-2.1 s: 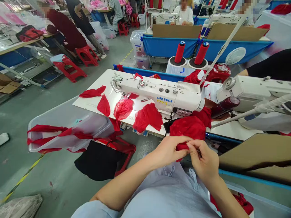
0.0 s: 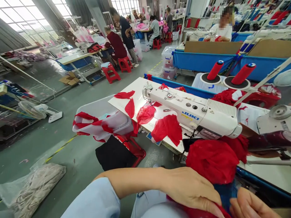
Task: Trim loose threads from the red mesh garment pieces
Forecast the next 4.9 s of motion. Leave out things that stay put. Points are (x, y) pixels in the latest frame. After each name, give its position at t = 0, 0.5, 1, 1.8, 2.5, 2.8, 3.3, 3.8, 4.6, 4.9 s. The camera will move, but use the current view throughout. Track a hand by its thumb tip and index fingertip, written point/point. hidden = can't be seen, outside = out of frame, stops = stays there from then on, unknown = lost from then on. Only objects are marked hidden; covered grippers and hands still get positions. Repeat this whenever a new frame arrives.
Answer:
red mesh fabric piece: (202, 211) (201, 191) (203, 184) (219, 190) (198, 165) (183, 154) (202, 160) (217, 187) (210, 185) (206, 184)
left hand: outside/(215, 209) (201, 201)/(184, 190) (193, 185)/(182, 178) (201, 181)/(197, 173) (180, 140)/(176, 146) (186, 138)/(181, 143) (198, 146)/(194, 148) unknown

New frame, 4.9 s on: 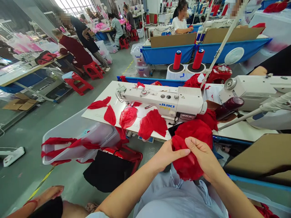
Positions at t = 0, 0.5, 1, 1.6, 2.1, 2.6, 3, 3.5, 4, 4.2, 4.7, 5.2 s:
red mesh fabric piece: (186, 160) (177, 145) (174, 151) (180, 150) (152, 138) (133, 128) (176, 146) (182, 148) (186, 151) (188, 151) (182, 149) (182, 150)
small metal thread snips: hidden (205, 147) (208, 145) (213, 143) (207, 146) (201, 149) (197, 151) (206, 150) (206, 151) (215, 154) hidden hidden
left hand: (187, 149)/(187, 146) (174, 143)/(177, 142) (174, 141)/(177, 140) (178, 144)/(178, 151) (144, 120)/(143, 124) (128, 119)/(126, 116) (175, 136)/(175, 134) (177, 137)/(179, 140) (189, 144)/(190, 151) (189, 144)/(190, 151) (185, 143)/(189, 149) (184, 144)/(187, 153)
right hand: (188, 139)/(187, 146) (187, 138)/(185, 136) (183, 142)/(181, 141) (197, 141)/(203, 157) (216, 179)/(215, 184) (212, 178)/(206, 178) (183, 140)/(182, 142) (192, 140)/(192, 146) (193, 142)/(189, 144) (198, 143)/(195, 143) (198, 151)/(184, 140) (198, 152)/(183, 141)

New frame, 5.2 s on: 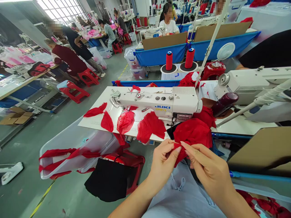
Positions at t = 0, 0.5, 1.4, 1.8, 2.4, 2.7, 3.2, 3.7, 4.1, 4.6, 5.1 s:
red mesh fabric piece: (180, 153) (180, 152) (187, 155) (189, 156) (188, 159) (181, 157) (190, 150) (186, 153) (188, 153) (186, 152) (183, 156)
left hand: (181, 147)/(184, 156) (182, 146)/(185, 157) (175, 143)/(176, 135) (187, 149)/(185, 157) (188, 153)/(185, 160) (177, 134)/(179, 131) (184, 137)/(186, 141) (191, 142)/(187, 143) (189, 144)/(190, 146) (187, 144)/(189, 147) (190, 143)/(186, 147)
right hand: (195, 154)/(180, 144) (192, 151)/(181, 143) (200, 146)/(193, 146) (198, 138)/(195, 138) (190, 149)/(185, 141) (190, 145)/(190, 148) (194, 141)/(193, 141) unknown

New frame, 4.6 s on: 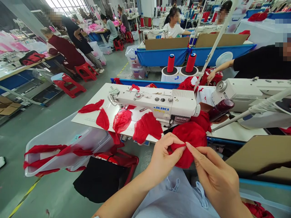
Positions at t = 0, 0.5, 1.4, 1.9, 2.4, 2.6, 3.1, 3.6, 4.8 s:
red mesh fabric piece: (184, 156) (181, 159) (181, 162) (181, 162) (180, 167) (179, 166) (180, 165) (180, 162) (178, 165)
left hand: (185, 147)/(186, 151) (188, 146)/(183, 150) (188, 149)/(183, 154) (188, 149)/(182, 154) (189, 152)/(181, 157) (188, 151)/(180, 157) (189, 151)/(182, 155) (186, 150)/(182, 154) (188, 151)/(180, 156)
right hand: (199, 157)/(187, 145) (196, 158)/(184, 145) (196, 161)/(186, 147) (197, 161)/(184, 146) (191, 160)/(183, 150) (196, 161)/(184, 150) stops

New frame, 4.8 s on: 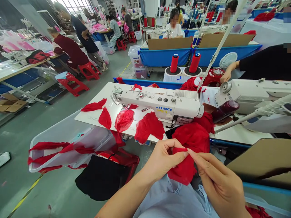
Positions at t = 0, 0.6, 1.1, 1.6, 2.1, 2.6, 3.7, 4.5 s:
red mesh fabric piece: (182, 167) (183, 168) (184, 171) (178, 163) (181, 160) (169, 162) (178, 154) (176, 161)
left hand: (193, 152)/(184, 157) (190, 155)/(186, 160) (194, 157)/(185, 162) (185, 150)/(179, 157) (184, 158)/(183, 159) (166, 160)/(165, 160) (174, 147)/(181, 146) (175, 153)/(179, 159)
right hand: (200, 165)/(190, 151) (198, 167)/(188, 154) (195, 161)/(190, 155) (200, 155)/(197, 152) (194, 151)/(190, 157) (193, 153)/(189, 158) (197, 143)/(193, 146) (187, 153)/(184, 163)

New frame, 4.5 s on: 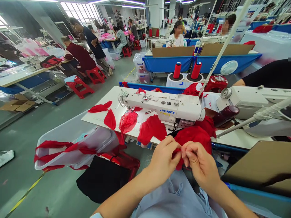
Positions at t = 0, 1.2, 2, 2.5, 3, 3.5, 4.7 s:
red mesh fabric piece: (179, 157) (181, 152) (184, 156) (184, 155) (187, 153) (187, 154) (182, 159)
small metal thread snips: hidden hidden (199, 167) (200, 153) hidden hidden hidden
left hand: (178, 152)/(182, 156) (175, 141)/(172, 144) (185, 145)/(179, 148) (187, 148)/(183, 152) (188, 145)/(183, 148) (188, 144)/(184, 149) (186, 144)/(181, 147)
right hand: (189, 150)/(187, 159) (190, 145)/(191, 154) (192, 143)/(191, 148) (189, 142)/(188, 148) unknown

